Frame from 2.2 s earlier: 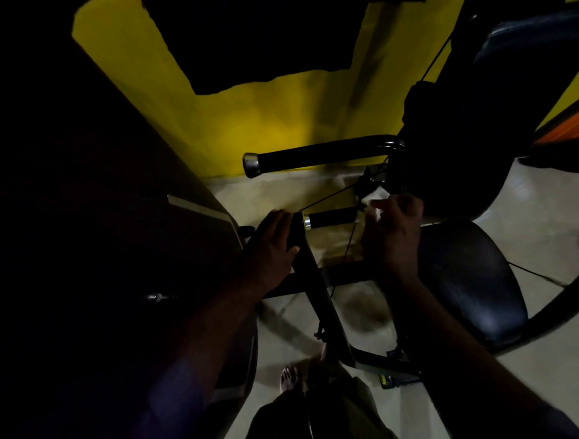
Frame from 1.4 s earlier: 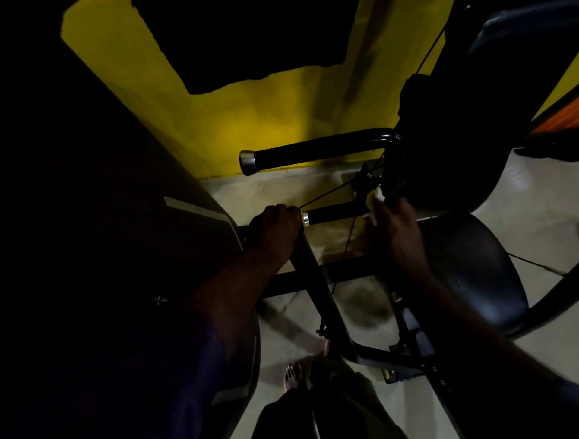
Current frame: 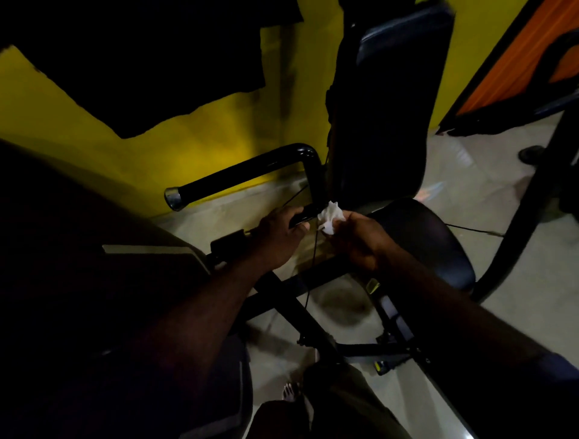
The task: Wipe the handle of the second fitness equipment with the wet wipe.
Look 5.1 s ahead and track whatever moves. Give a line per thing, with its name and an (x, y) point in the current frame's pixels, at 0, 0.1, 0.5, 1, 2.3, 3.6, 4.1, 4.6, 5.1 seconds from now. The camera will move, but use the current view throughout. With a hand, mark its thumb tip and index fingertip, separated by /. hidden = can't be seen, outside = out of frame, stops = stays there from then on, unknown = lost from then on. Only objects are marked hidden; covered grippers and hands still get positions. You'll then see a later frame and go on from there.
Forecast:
white wet wipe: (330, 217) (345, 216) (492, 297) outside hidden outside outside outside outside
left hand: (307, 222)/(301, 206) (322, 219)/(318, 210) (506, 303)/(488, 282) outside unknown
right hand: (333, 224)/(323, 220) (353, 224)/(343, 218) (510, 320)/(509, 296) outside unknown

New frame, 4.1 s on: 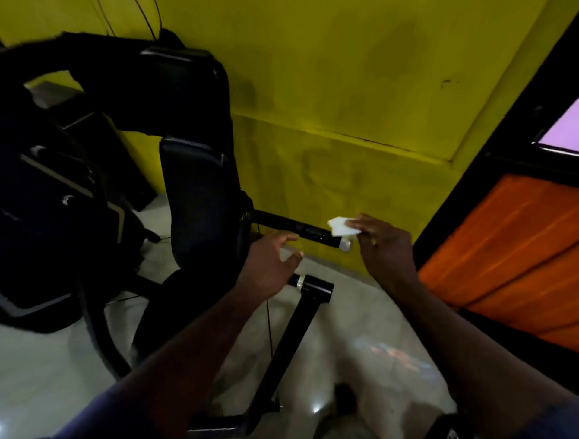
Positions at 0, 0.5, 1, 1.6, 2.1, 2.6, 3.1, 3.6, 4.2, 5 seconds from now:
white wet wipe: (343, 226) (329, 229) (347, 236) hidden hidden (323, 244) (293, 245) (299, 238) (252, 226) (259, 207)
left hand: (301, 251)/(297, 234) (293, 255)/(290, 228) (284, 258)/(291, 222) (298, 252)/(293, 219) (319, 271)/(308, 257) (330, 259)/(325, 249) (341, 229)/(330, 235) (343, 227)/(334, 234) (343, 229)/(331, 236) (324, 224)/(308, 227)
right hand: (357, 239)/(344, 227) (339, 232)/(331, 241) (355, 251)/(345, 231) (341, 257)/(335, 252) (343, 253)/(328, 229) (328, 209)/(314, 241) (297, 229)/(286, 242) (302, 214)/(293, 233) (268, 203)/(249, 219) (266, 207)/(246, 213)

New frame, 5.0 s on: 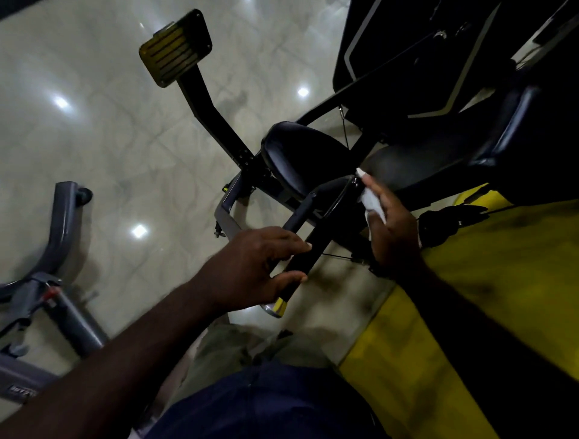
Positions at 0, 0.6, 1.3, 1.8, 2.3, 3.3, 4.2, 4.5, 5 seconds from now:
white wet wipe: (372, 203) (362, 213) hidden hidden hidden hidden (315, 192) (332, 189) (285, 234)
left hand: (305, 276)/(305, 250) (308, 273)/(309, 254) (263, 223)/(272, 211) (262, 224)/(274, 213) (252, 220)/(264, 212) (307, 176)/(330, 173) (351, 169)/(366, 180) (355, 173)/(369, 183) (339, 166)/(368, 181)
right hand: (372, 214)/(361, 181) (359, 199)/(358, 185) (331, 207)/(339, 178) (333, 193)/(338, 171) (298, 200)/(299, 188) (302, 216)/(309, 218) (322, 193)/(322, 198) (324, 190)/(333, 195) (276, 228)/(276, 232)

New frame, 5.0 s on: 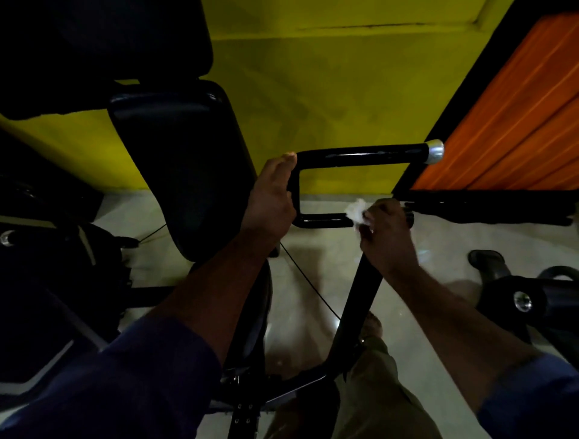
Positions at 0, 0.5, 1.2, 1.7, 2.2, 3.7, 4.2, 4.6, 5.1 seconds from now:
white wet wipe: (357, 213) (351, 203) (304, 225) (311, 226) (318, 226) (295, 227) (340, 209) (353, 214) (358, 217)
left hand: (280, 195)/(287, 157) (279, 199)/(287, 160) (285, 195)/(284, 162) (298, 199)/(302, 151) (301, 217)/(311, 151) (290, 216)/(309, 153) (285, 208)/(309, 150) (285, 210)/(308, 150) (291, 211)/(309, 151)
right hand: (356, 227)/(363, 220) (361, 212)/(362, 207) (316, 222)/(309, 226) (308, 227)/(303, 216) (336, 239)/(330, 217) (285, 220)/(287, 219) (335, 220)/(332, 208) (368, 230)/(356, 214) (368, 228)/(362, 221)

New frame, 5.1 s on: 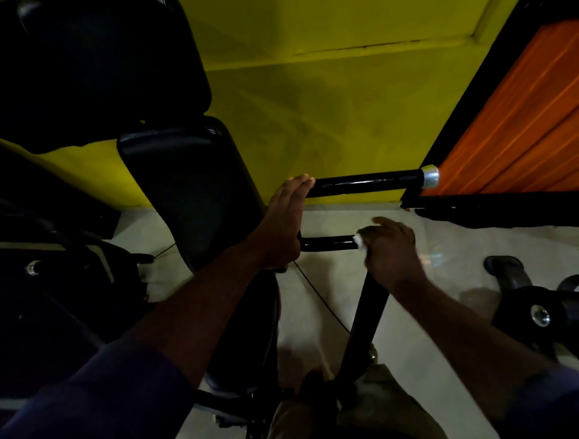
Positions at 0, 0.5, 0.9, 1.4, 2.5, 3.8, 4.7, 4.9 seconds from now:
white wet wipe: (359, 241) (353, 171) (390, 180) (419, 173) (422, 197) (351, 235) (310, 255) (342, 251)
left hand: (291, 240)/(305, 181) (297, 229)/(300, 175) (303, 224)/(302, 175) (338, 200)/(328, 177) (365, 187)/(337, 185) stops
right hand: (369, 251)/(363, 244) (354, 192)/(345, 180) (408, 194)/(389, 177) (427, 193)/(411, 168) (433, 188)/(418, 186) (364, 249)/(349, 233) (317, 263)/(319, 253) (354, 251)/(352, 245)

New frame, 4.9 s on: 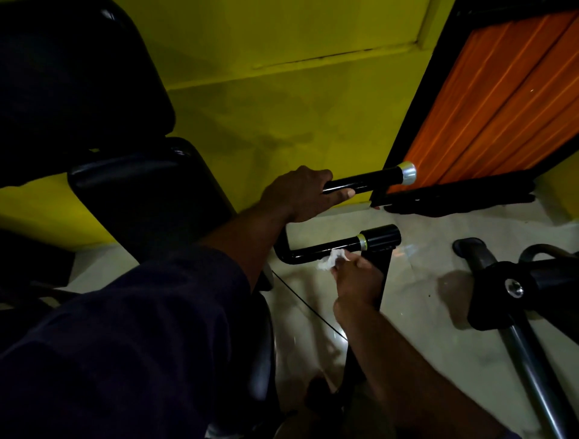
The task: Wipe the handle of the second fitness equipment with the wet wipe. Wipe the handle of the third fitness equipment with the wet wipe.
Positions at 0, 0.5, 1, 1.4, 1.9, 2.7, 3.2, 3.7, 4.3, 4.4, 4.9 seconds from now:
white wet wipe: (334, 259) (398, 208) (402, 157) (402, 168) (541, 263) hidden hidden outside outside outside outside
left hand: (349, 190)/(323, 189) (349, 188)/(321, 194) (351, 188)/(320, 193) (351, 188)/(320, 192) (452, 231)/(442, 197) outside unknown
right hand: (346, 257)/(343, 251) (396, 205)/(401, 197) (401, 156)/(391, 155) (405, 163)/(392, 164) (544, 264)/(531, 252) unknown

